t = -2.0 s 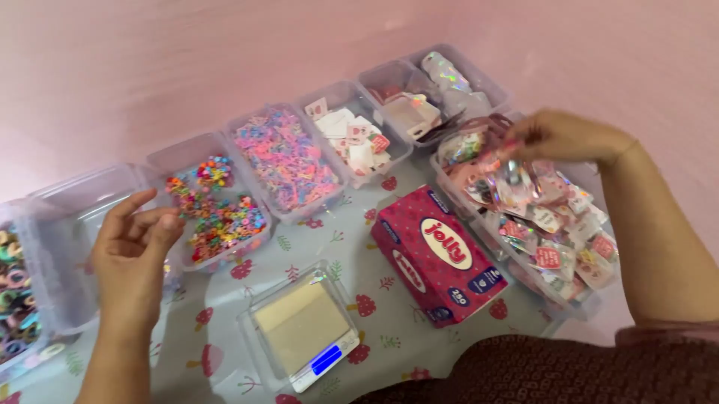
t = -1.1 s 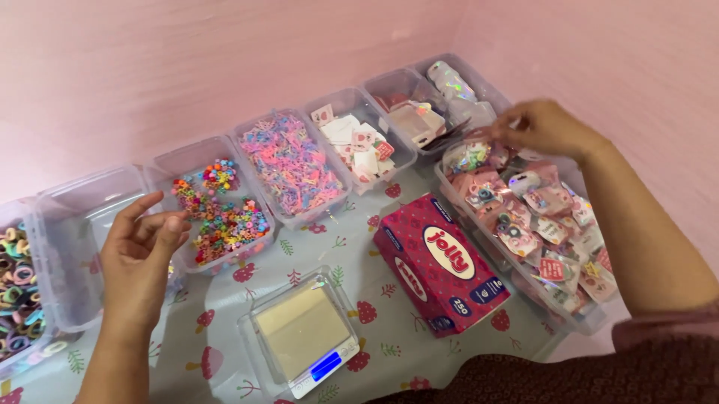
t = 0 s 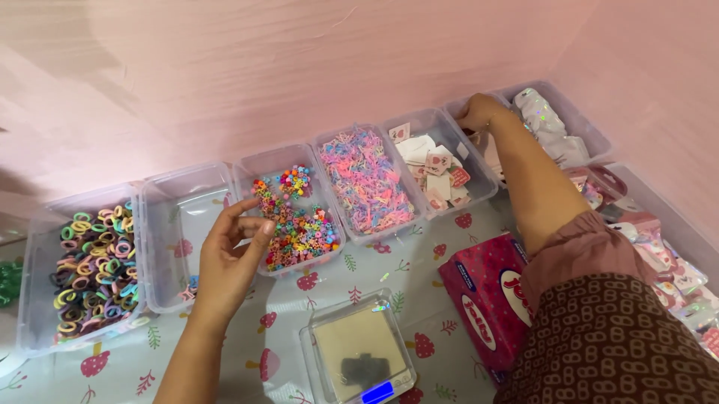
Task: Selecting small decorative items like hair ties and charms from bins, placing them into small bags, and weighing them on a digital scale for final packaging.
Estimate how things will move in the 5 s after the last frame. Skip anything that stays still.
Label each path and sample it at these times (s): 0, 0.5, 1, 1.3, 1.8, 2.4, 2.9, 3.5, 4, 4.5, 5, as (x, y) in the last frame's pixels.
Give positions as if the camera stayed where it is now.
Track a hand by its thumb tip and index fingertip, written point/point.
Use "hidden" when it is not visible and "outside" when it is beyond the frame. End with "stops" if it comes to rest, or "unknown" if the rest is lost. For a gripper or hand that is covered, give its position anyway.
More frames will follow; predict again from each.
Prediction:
holographic pink zip pouch: hidden (471, 121) (480, 67) (312, 146) (261, 199) (265, 203) (255, 198) (260, 200) stops
left hand: (273, 227)/(259, 202) (277, 227)/(263, 202) (281, 231)/(272, 207) (295, 237)/(251, 184) (255, 208)/(240, 199) (284, 226)/(251, 181) (245, 205)/(255, 207) (285, 217)/(242, 176) (278, 217)/(243, 177) (281, 215)/(264, 195) (291, 219)/(272, 198)
right hand: (449, 128)/(462, 123) (467, 116)/(467, 112) (508, 53)/(506, 39) (323, 112)/(316, 93) (278, 183)/(262, 157) (278, 190)/(258, 176) (266, 207)/(259, 195) (278, 201)/(270, 191) (270, 210)/(268, 191) (274, 204)/(272, 198) (281, 205)/(276, 198)

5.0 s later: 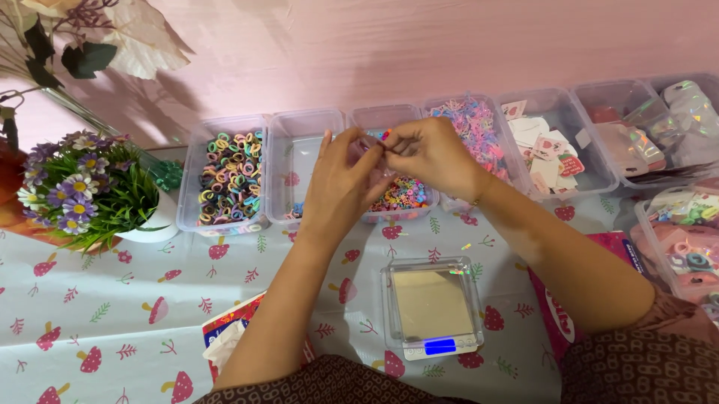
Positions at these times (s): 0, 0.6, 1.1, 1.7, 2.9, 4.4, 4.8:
small square printed card: (513, 110) (513, 110) (513, 110) (513, 110) (513, 110) (552, 118) (554, 112)
left hand: (393, 175)/(382, 150) (375, 168)/(381, 158) (385, 169)/(382, 161) (394, 178)/(374, 128) (383, 175)/(364, 131) stops
right hand: (386, 160)/(382, 152) (391, 156)/(388, 152) (388, 162)/(387, 156) (386, 155)/(391, 144) (563, 133)/(563, 124) (555, 128)/(559, 123) (558, 116)/(560, 109)

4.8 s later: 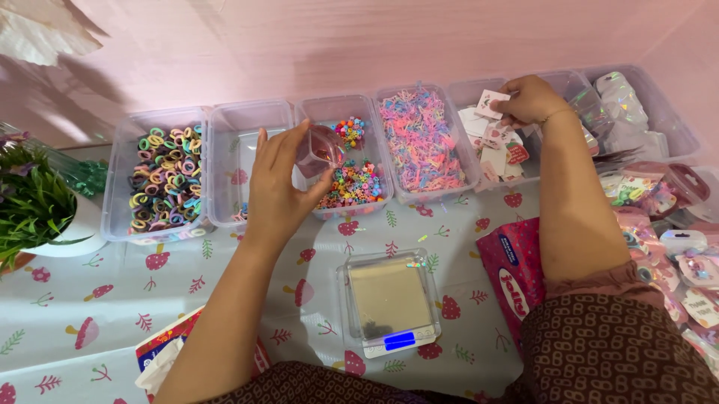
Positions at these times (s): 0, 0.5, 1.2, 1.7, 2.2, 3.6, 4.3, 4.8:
round thank-you sticker: hidden hidden hidden hidden (478, 117) (471, 114) (480, 100) (345, 97)
right hand: (496, 108)/(498, 101) (518, 142)/(520, 142) (496, 167)/(503, 158) (518, 142)/(506, 139) (491, 173)/(495, 155) (474, 133)/(468, 106) (508, 98)/(503, 96) (376, 98)/(369, 81)

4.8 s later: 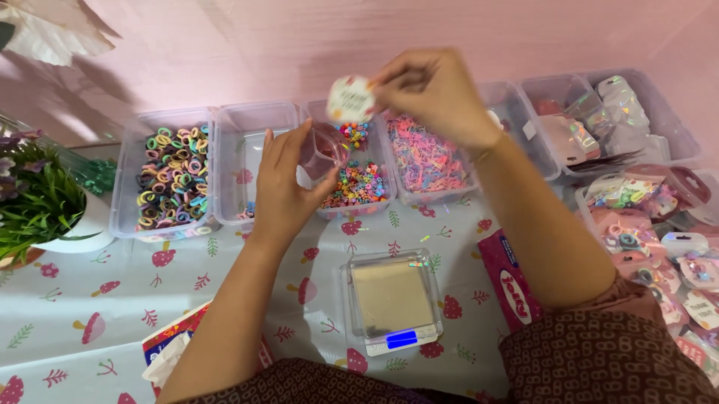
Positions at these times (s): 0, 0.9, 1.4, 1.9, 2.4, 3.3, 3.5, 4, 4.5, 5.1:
holographic pink zip pouch: (324, 150) (312, 158) (316, 162) (327, 176) (339, 177) (332, 148) (332, 149) (329, 149) (327, 143) (319, 141)
round thank-you sticker: (351, 100) (323, 137) (328, 141) (337, 147) (349, 159) (331, 150) (330, 156) (326, 165) (318, 154) (310, 155)
left hand: (335, 172)/(311, 121) (337, 161)/(300, 114) (345, 166)/(309, 118) (318, 145)/(321, 128) (327, 156)/(333, 145) (351, 161)/(321, 113) (349, 161)/(320, 118) (351, 164)/(315, 114) (339, 164)/(308, 112) (331, 162)/(299, 109)
right hand: (380, 100)/(374, 85) (344, 141)/(342, 134) (351, 151)/(346, 145) (357, 149)/(353, 136) (370, 155)/(368, 154) (347, 146)/(342, 139) (346, 151)/(340, 146) (338, 159)/(332, 155) (422, 119)/(410, 114) (428, 133)/(417, 126)

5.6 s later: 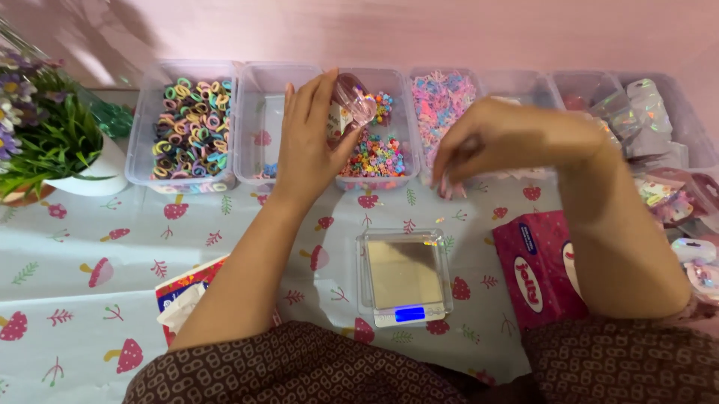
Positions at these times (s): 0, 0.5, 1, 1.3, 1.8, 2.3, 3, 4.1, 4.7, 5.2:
bunch of pastel mini elastics: (448, 187) (406, 265) (399, 270) (398, 261) stops
right hand: (448, 180)/(435, 187) (416, 258)/(405, 267) (415, 256)/(395, 262) (415, 234)/(397, 226) (404, 223)/(403, 226) (410, 219)/(411, 222) (411, 235)/(413, 247) (386, 317)/(373, 316) (374, 319)/(365, 314) (408, 323)/(379, 300)

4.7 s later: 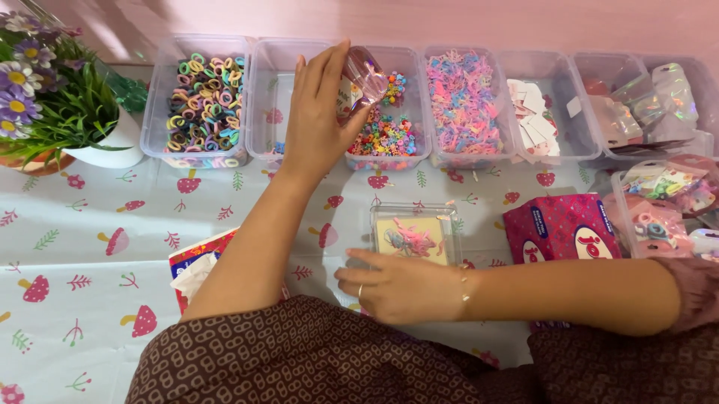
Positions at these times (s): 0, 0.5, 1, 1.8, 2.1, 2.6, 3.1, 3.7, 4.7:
right hand: (381, 302)/(372, 296) (416, 306)/(387, 283) (409, 301)/(406, 294) (410, 270)/(411, 264) (432, 247)/(436, 241) (449, 223)/(424, 212) (444, 218)/(421, 205) (410, 319)/(400, 311) (430, 340)/(389, 300)

